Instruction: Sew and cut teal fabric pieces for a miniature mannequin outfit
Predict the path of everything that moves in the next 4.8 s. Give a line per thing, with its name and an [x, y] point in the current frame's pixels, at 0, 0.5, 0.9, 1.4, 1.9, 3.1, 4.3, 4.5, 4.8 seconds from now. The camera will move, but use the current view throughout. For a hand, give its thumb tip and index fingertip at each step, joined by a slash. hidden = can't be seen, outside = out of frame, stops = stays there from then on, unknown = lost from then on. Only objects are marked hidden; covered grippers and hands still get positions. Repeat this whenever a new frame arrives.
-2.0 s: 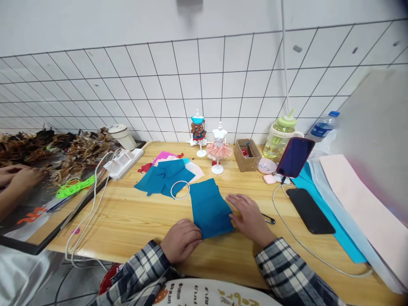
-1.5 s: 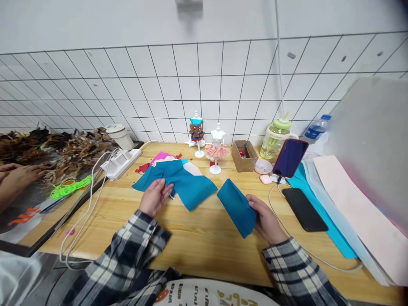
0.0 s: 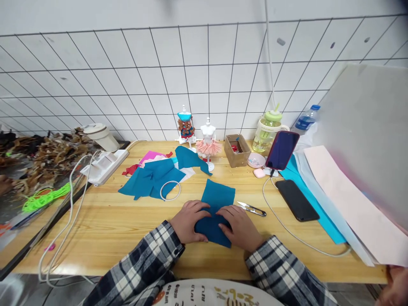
rectangular teal fabric piece: [215, 212] [215, 213] [216, 213] [215, 203] [218, 202] [214, 209] [218, 210] stops
left hand: [209, 237]/[212, 216] [207, 224]/[210, 207] [194, 224]/[209, 210] [202, 213]/[203, 203] [204, 212]/[206, 201] [202, 215]/[207, 213] [222, 233]/[222, 207] stops
right hand: [223, 224]/[217, 215] [234, 225]/[220, 211] [235, 217]/[227, 205] [231, 214]/[230, 200] [233, 213]/[231, 199] [229, 220]/[225, 208] [231, 210]/[228, 201] [229, 209]/[227, 199] [228, 210]/[229, 210]

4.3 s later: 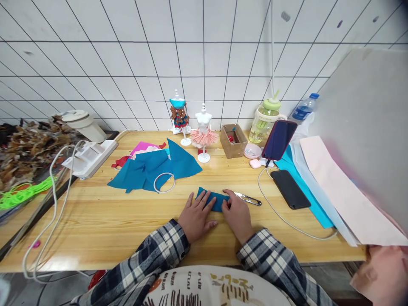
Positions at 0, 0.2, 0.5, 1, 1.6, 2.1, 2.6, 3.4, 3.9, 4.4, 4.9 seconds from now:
rectangular teal fabric piece: [214, 201] [214, 200] [213, 203] [203, 197] [211, 203] [211, 209] [212, 211] [209, 211] stops
black-handled thread snips: [248, 199] [248, 199] [248, 199] [248, 199] [248, 199] [246, 199] [227, 192] [213, 199] stops
left hand: [218, 223]/[217, 198] [217, 223]/[217, 198] [216, 226]/[218, 200] [195, 194]/[202, 189] [204, 192]/[205, 192] [205, 197]/[203, 198] [206, 197]/[206, 198] [208, 197]/[207, 199] stops
right hand: [226, 201]/[223, 192] [225, 200]/[223, 190] [223, 201]/[224, 201] [216, 201]/[220, 202] [220, 206]/[223, 197] [247, 202]/[246, 194] [224, 194]/[219, 190] [213, 199]/[213, 202] stops

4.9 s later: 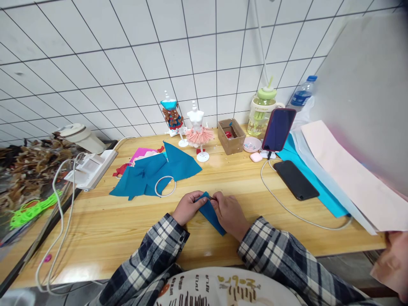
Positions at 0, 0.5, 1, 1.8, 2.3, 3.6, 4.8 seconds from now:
rectangular teal fabric piece: [211, 212] [212, 215] [213, 214] [208, 213] [207, 211] [213, 198] [215, 194]
black-handled thread snips: [213, 199] [214, 198] [216, 194] [247, 195] stops
left hand: [209, 199]/[210, 202] [212, 201]/[213, 203] [209, 199]/[209, 202] [203, 196]/[204, 200] [201, 194]/[202, 198] [204, 199]/[204, 191] [215, 200]/[216, 183]
right hand: [212, 200]/[213, 202] [212, 199]/[214, 201] [217, 195]/[217, 197] [221, 190]/[221, 191] [228, 128]/[229, 126] [221, 192]/[219, 195] [216, 201]/[218, 183]

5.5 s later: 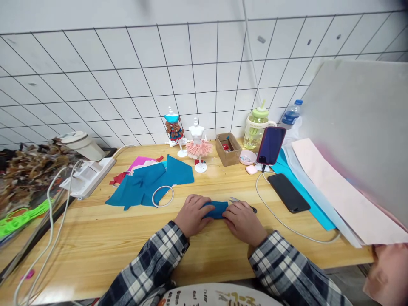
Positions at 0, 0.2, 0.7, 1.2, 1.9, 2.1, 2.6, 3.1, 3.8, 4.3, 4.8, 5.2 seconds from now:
rectangular teal fabric piece: [216, 210] [215, 210] [215, 208] [212, 218] [208, 201] [207, 203] [208, 204] [208, 208] [207, 209] [207, 206] [207, 207] [209, 195]
left hand: [212, 218]/[214, 207] [212, 220]/[213, 214] [209, 212]/[213, 213] [186, 204]/[206, 216] [208, 201]/[206, 201] [208, 202]/[206, 203] [208, 203]/[207, 203] [206, 206]/[206, 205] [204, 198]/[208, 200] [210, 204]/[210, 207] [209, 205]/[211, 206] [212, 202]/[212, 195]
right hand: [225, 220]/[223, 218] [221, 225]/[219, 215] [219, 218]/[218, 212] [229, 213]/[219, 212] [210, 203]/[209, 203] [211, 203]/[211, 206] [212, 204]/[211, 202] [213, 207]/[210, 202] [219, 206]/[212, 208] [218, 206]/[212, 208] [211, 201]/[213, 207] [218, 194]/[215, 196]

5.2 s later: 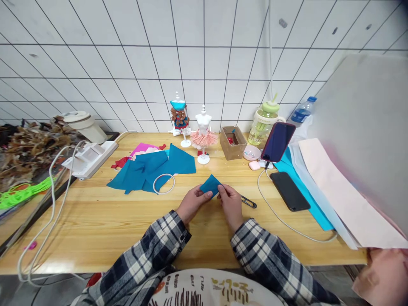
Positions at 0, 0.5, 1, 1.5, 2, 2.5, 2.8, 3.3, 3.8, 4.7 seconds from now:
rectangular teal fabric piece: [210, 186] [206, 182] [214, 188] [213, 191] [201, 176] [198, 173] [200, 174] stops
black-handled thread snips: [246, 201] [246, 201] [246, 201] [246, 201] [232, 183] [217, 187] stops
left hand: [213, 193]/[213, 187] [208, 187]/[206, 185] [216, 193]/[215, 189] [215, 193]/[215, 190] [201, 179]/[202, 178] [198, 176]/[199, 175] [199, 176]/[199, 176] [200, 177]/[199, 176] [201, 178]/[200, 176] [206, 183]/[206, 177]
right hand: [220, 185]/[216, 188] [215, 180]/[210, 180] [219, 178]/[218, 185] [220, 177]/[218, 179] [231, 184]/[234, 185] [214, 187]/[214, 185] [212, 191]/[211, 188] [212, 191]/[212, 188] [213, 190]/[212, 188] [217, 180]/[213, 187]

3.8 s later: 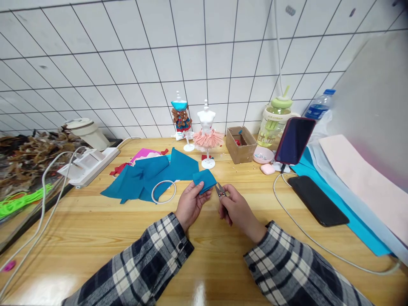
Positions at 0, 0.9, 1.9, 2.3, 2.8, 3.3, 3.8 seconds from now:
left hand: [205, 184]/[205, 182] [211, 190]/[212, 183] [211, 189]/[208, 186] [211, 189]/[208, 186] [211, 190]/[209, 186] stops
right hand: [220, 199]/[219, 195] [225, 186]/[221, 195] [223, 188]/[220, 197] stops

